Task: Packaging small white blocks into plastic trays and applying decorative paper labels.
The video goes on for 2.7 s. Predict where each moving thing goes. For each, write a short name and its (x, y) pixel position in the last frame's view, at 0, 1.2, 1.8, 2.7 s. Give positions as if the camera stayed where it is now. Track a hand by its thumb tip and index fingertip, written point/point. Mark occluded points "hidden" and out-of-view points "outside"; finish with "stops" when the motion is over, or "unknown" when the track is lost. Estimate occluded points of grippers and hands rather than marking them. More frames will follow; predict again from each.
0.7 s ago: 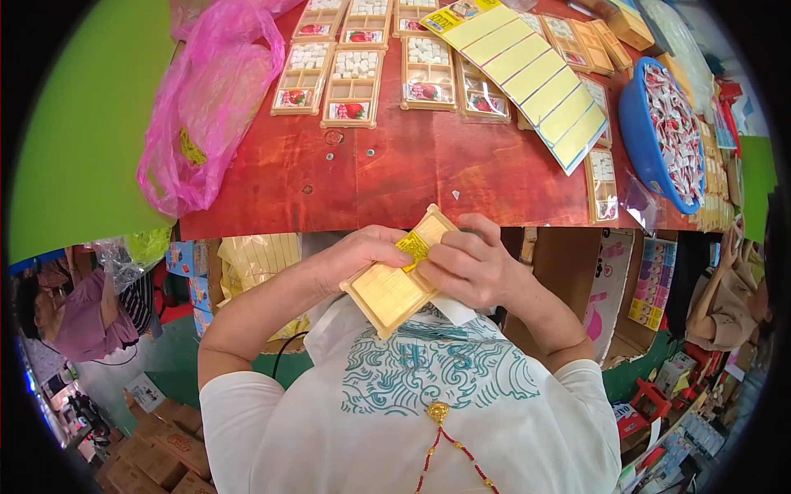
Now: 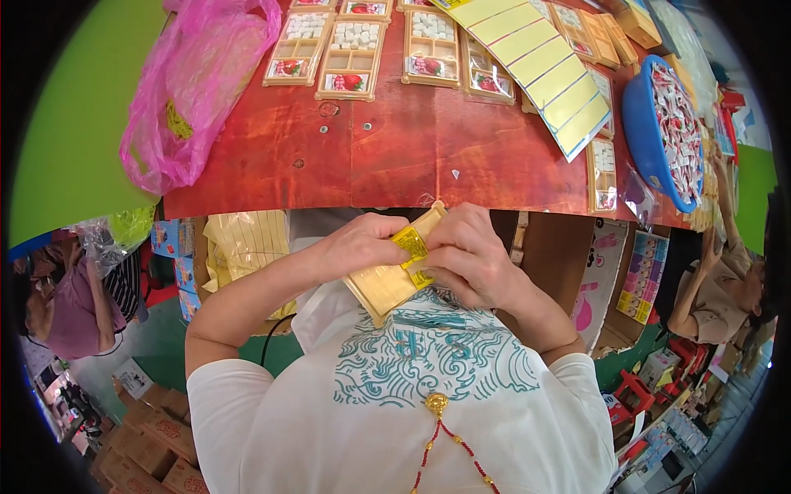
tan plastic tray with yellow label: (399, 264) (396, 271) (401, 259) (565, 268)
left hand: (405, 257)/(416, 253) (403, 272)/(415, 258) (402, 261)/(414, 250) (531, 229)/(549, 211)
right hand: (434, 274)/(433, 264) (429, 261)/(423, 234) (432, 243)/(437, 187) (571, 278)/(578, 268)

